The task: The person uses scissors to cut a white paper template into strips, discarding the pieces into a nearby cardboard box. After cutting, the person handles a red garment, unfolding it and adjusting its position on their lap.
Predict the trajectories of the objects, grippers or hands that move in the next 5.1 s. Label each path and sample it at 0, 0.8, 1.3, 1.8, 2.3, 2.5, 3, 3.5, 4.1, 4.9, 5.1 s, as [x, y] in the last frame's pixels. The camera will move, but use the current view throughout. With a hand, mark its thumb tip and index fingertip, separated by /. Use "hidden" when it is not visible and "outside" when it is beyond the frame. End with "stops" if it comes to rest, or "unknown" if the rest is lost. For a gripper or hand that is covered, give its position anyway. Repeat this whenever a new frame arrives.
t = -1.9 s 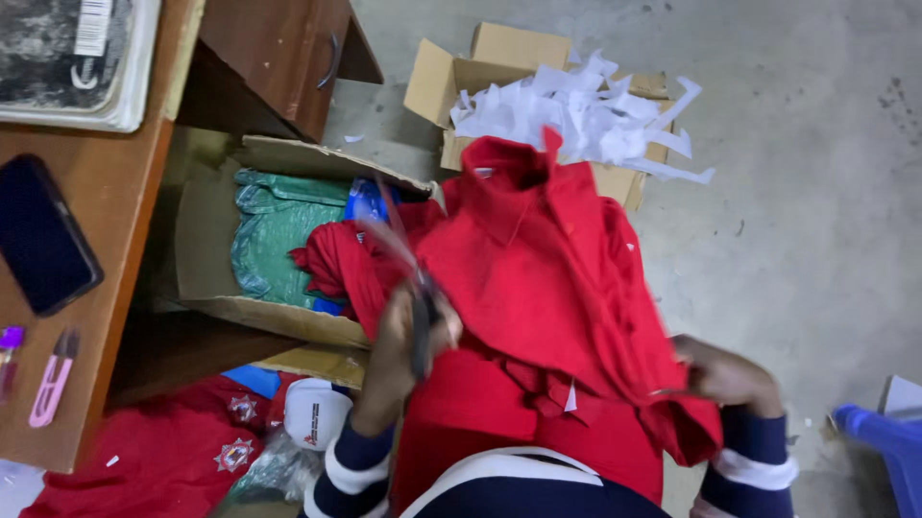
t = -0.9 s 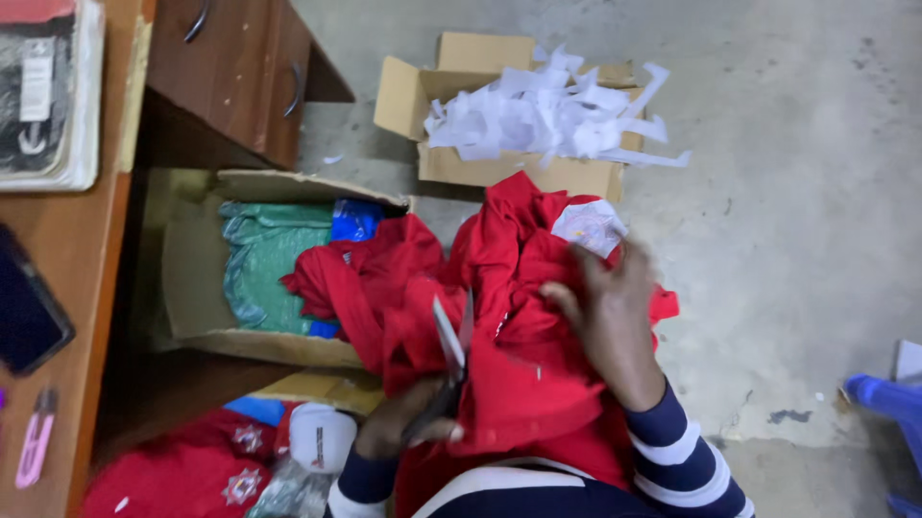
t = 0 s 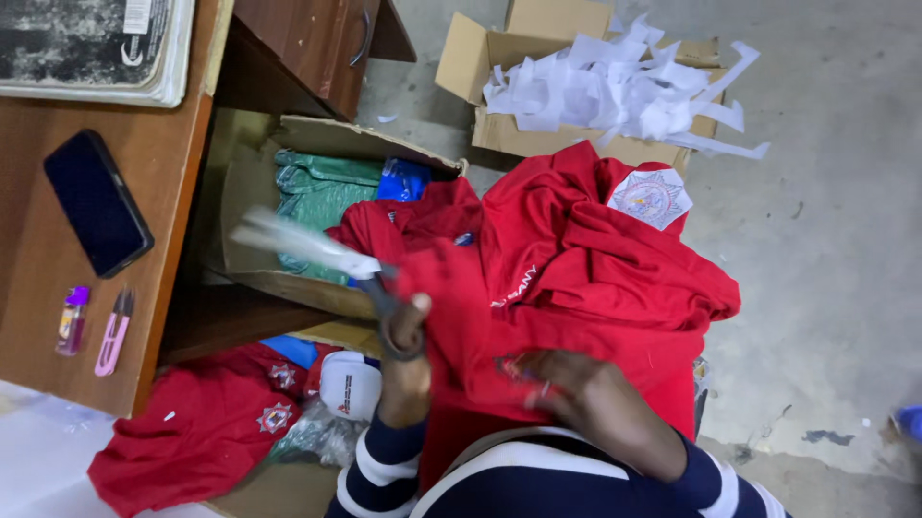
large black-handled scissors: [363, 268] [482, 230] [496, 265] [422, 248] [519, 172] [508, 228] [429, 220] [465, 238] [465, 268] [499, 303] [511, 264]
red polo shirt: [555, 302] [571, 287] [585, 286] [567, 292] [556, 320] [545, 299] [571, 319] [578, 328] [613, 282] [562, 277] [549, 266]
white backing paper sheet: hidden hidden [540, 283] [517, 334] [647, 302] [652, 322] [579, 305] [581, 290] [572, 311] [669, 303] [624, 265]
left hand: [424, 309]/[407, 274] [518, 307]/[502, 275] [539, 336]/[521, 309] [484, 306]/[463, 281] [573, 241]/[565, 224] [560, 290]/[553, 272] [506, 283]/[490, 274] [538, 321]/[523, 260] [518, 291]/[502, 257] [548, 347]/[532, 343] [556, 316]/[551, 296]
right hand: [534, 408]/[526, 359] [608, 303]/[628, 271] [607, 300]/[597, 276] [658, 277]/[639, 270] [672, 280]/[670, 269] [678, 316]/[685, 304] [703, 321]/[723, 305] [598, 346]/[595, 332] [581, 405]/[570, 352] [691, 350]/[661, 346] [632, 313]/[614, 313]

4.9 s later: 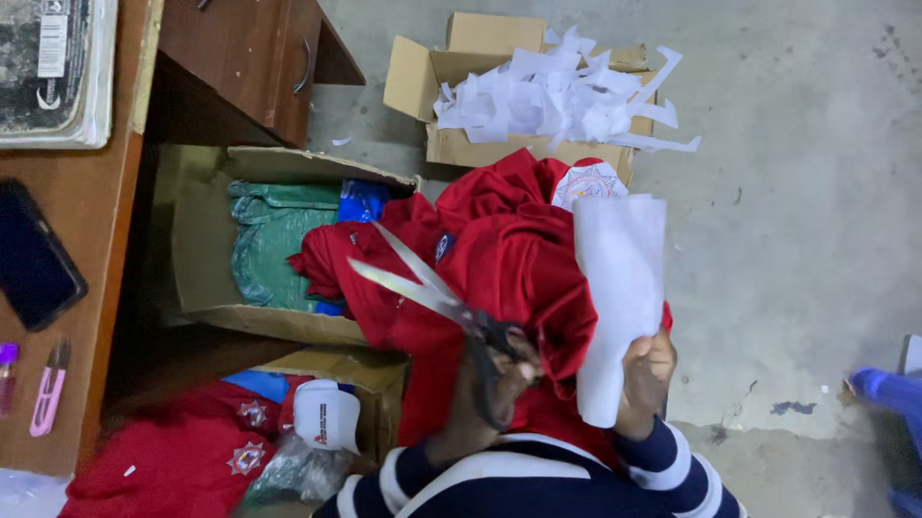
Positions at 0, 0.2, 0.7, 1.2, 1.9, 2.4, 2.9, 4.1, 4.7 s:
large black-handled scissors: [461, 312] [472, 273] [514, 356] [525, 344] [536, 311] [538, 303] [516, 301] [482, 362] [496, 358]
red polo shirt: [519, 281] [508, 272] [502, 270] [500, 273] [491, 256] [492, 256] [497, 254] [508, 252] [515, 255]
white backing paper sheet: [619, 295] [575, 264] [583, 205] [584, 202] [581, 220] [587, 231] [582, 241] [587, 293] [572, 321]
left hand: [513, 351]/[498, 348] [521, 320]/[514, 300] [506, 426]/[503, 416] [522, 413]/[513, 404] [537, 368]/[519, 355] [540, 361]/[523, 348] [518, 361]/[504, 352] [454, 424]/[452, 396] [472, 419]/[462, 391]
right hand: [644, 339]/[617, 338] [588, 309]/[572, 310] [578, 235]/[568, 234] [590, 243]/[585, 261] [579, 270]/[567, 273] [573, 291]/[571, 272] [575, 281]/[571, 281] [567, 320]/[591, 338] [550, 346]/[547, 355]

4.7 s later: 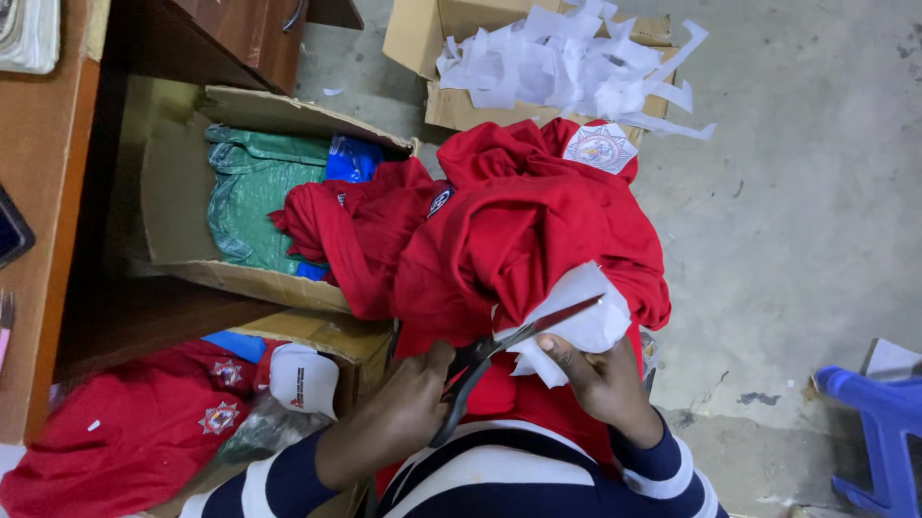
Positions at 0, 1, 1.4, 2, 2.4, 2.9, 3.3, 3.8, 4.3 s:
large black-handled scissors: [487, 348] [474, 363] [473, 365] [464, 356] [463, 364] [454, 347] [486, 343] [486, 351] [480, 366]
red polo shirt: [519, 245] [541, 252] [525, 257] [538, 258] [539, 263] [530, 242] [526, 243] [529, 247] [529, 257]
white backing paper sheet: [573, 319] [593, 338] [552, 351] [584, 349] [610, 361] [603, 310] [604, 322] [583, 339] [564, 362]
left hand: [458, 410]/[449, 381] [419, 421]/[435, 380] [417, 430]/[424, 391] [404, 400]/[409, 390] [401, 392]/[411, 375] [420, 395]/[421, 372] [432, 394]/[438, 358] [430, 403]/[438, 374] [424, 408]/[430, 387]
right hand: [548, 345]/[543, 353] [581, 346]/[624, 373] [545, 365]/[534, 363] [571, 370]/[568, 329] [593, 359]/[599, 365] [577, 321]/[592, 331] [580, 345]/[593, 348] [569, 360]/[564, 341] [542, 378]/[545, 382]

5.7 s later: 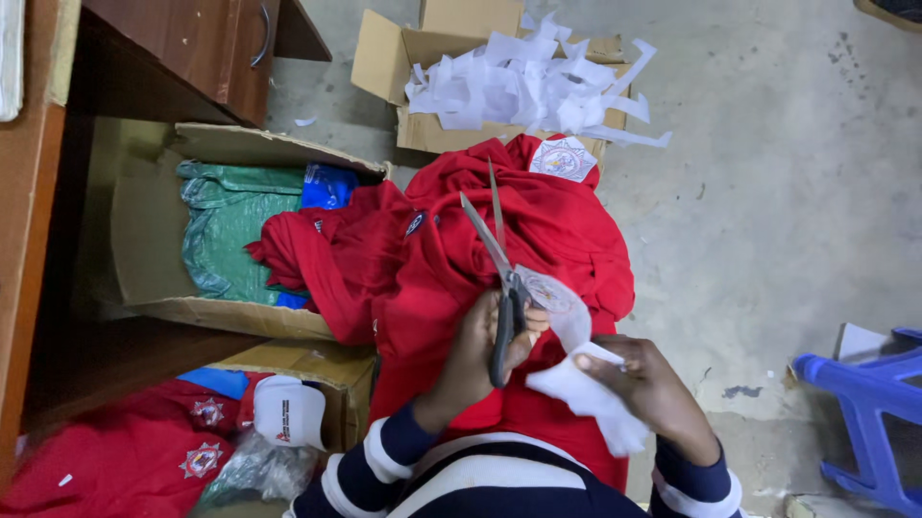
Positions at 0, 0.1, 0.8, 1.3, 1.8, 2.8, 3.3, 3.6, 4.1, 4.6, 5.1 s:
large black-handled scissors: [509, 276] [503, 276] [485, 266] [509, 297] [481, 365] [499, 347] [482, 334] [417, 243] [454, 244] [368, 228] [328, 261]
red polo shirt: [497, 266] [498, 272] [493, 265] [492, 265] [473, 270] [466, 277] [480, 256] [502, 259] [508, 236] [491, 248] [449, 263]
red polo shirt: [324, 259] [324, 259] [324, 259] [324, 259] [324, 259] [324, 259] [324, 259] [324, 259] [324, 259] [324, 259] [349, 251]
white backing paper sheet: [583, 377] [642, 384] [550, 358] [553, 358] [539, 313] [527, 355] [507, 359] [648, 281] [578, 75] hidden hidden
left hand: [532, 345]/[529, 318] [529, 340]/[522, 318] [523, 321]/[499, 310] [531, 352]/[504, 324] [474, 422]/[469, 400] [488, 425]/[470, 386] [486, 380]/[471, 358] [444, 305]/[433, 283] [473, 290]/[463, 281] [398, 274]/[391, 264] [337, 285]/[316, 288]
right hand: [572, 378]/[617, 377] [588, 386]/[612, 365] [577, 372]/[555, 344] [553, 360]/[559, 359] [504, 292]/[507, 303] [533, 318]/[528, 337] [513, 339]/[499, 338] [625, 259]/[603, 257] [603, 38]/[576, 53] [596, 76]/[579, 79] [480, 261]/[473, 222]

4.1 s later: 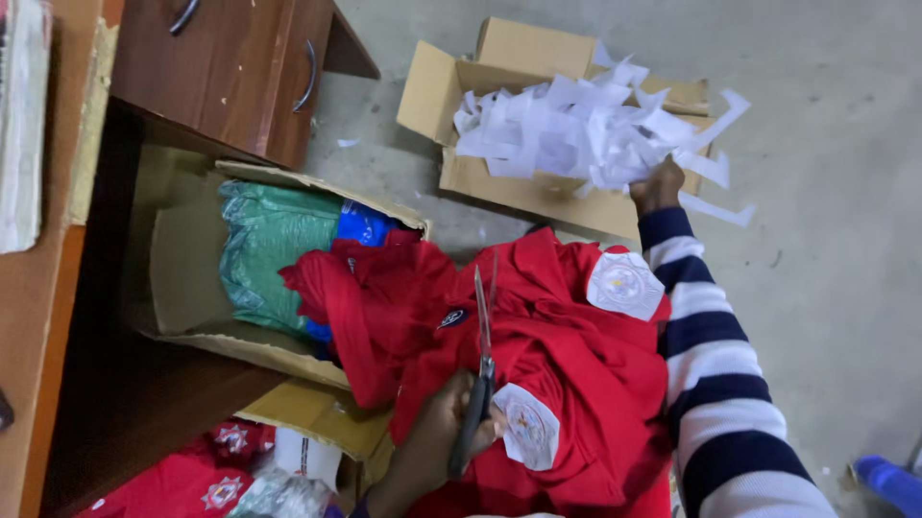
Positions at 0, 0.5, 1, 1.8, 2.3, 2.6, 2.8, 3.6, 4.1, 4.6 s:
large black-handled scissors: [486, 366] [393, 331] [353, 315] [577, 468] [396, 404] [385, 375] [418, 333] [307, 486] [559, 483] [469, 381]
red polo shirt: [547, 367] [527, 379] [478, 404] outside stops
red polo shirt: [367, 309] [367, 309] [377, 304] [447, 356] [518, 364] [454, 410] [448, 405] [440, 502] [444, 422] [453, 383]
white backing paper sheet: hidden hidden hidden hidden hidden hidden hidden hidden [471, 446] [574, 402]
left hand: [502, 429]/[492, 413] [421, 393]/[415, 374] [361, 342]/[339, 343] outside/[561, 479] [455, 482]/[443, 440] [423, 420]/[393, 383] [436, 392]/[405, 373] outside/[363, 516] outside/[537, 517] [517, 448]/[498, 431]
right hand: [686, 116]/[649, 125] [671, 164]/[650, 163] [512, 388]/[509, 338] [534, 347]/[521, 327] [599, 480]/[600, 418] outside outside outside/[449, 506] [538, 466]/[519, 480] [611, 423]/[580, 375]

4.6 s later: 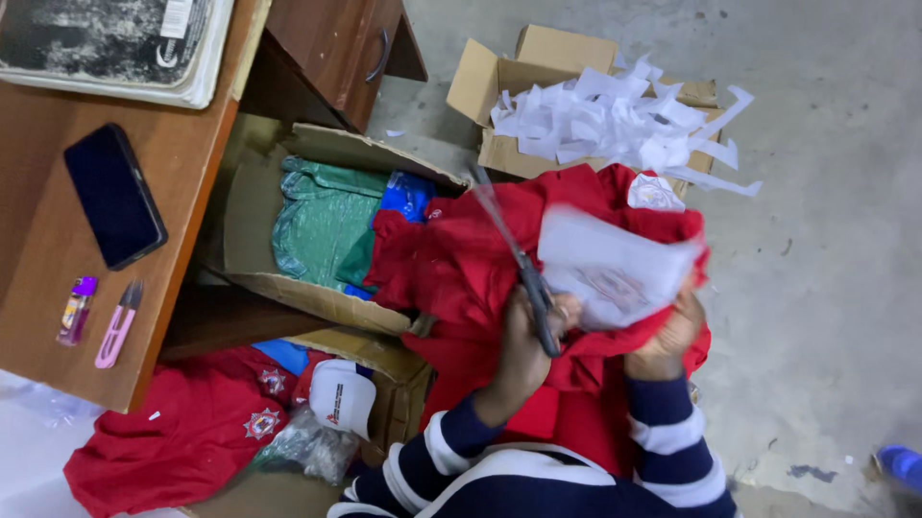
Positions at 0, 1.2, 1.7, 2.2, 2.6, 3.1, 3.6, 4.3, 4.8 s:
large black-handled scissors: [521, 259] [488, 229] [512, 305] [498, 285] [544, 185] [557, 185] [539, 362] [555, 323] [564, 320]
red polo shirt: [504, 273] [534, 264] [515, 262] [528, 248] [516, 256] [517, 250] [520, 244] [520, 243] [522, 237]
white backing paper sheet: [612, 269] [580, 278] [590, 273] [600, 303] [623, 273] [635, 269] [603, 208] [621, 199] [624, 229]
left hand: [561, 316]/[545, 303] [525, 294]/[530, 278] [549, 375]/[542, 364] [580, 327]/[580, 308] [576, 250]/[568, 227] [597, 249]/[558, 227] [542, 432]/[536, 415] [550, 396]/[531, 378] [564, 388]/[543, 361]
right hand: [645, 276]/[618, 248] [626, 328]/[665, 296] [623, 319]/[615, 303] [620, 361]/[627, 356] [638, 263]/[628, 283] [599, 343]/[611, 358] [600, 226]/[587, 229] [617, 246]/[619, 240] [616, 282]/[615, 296]

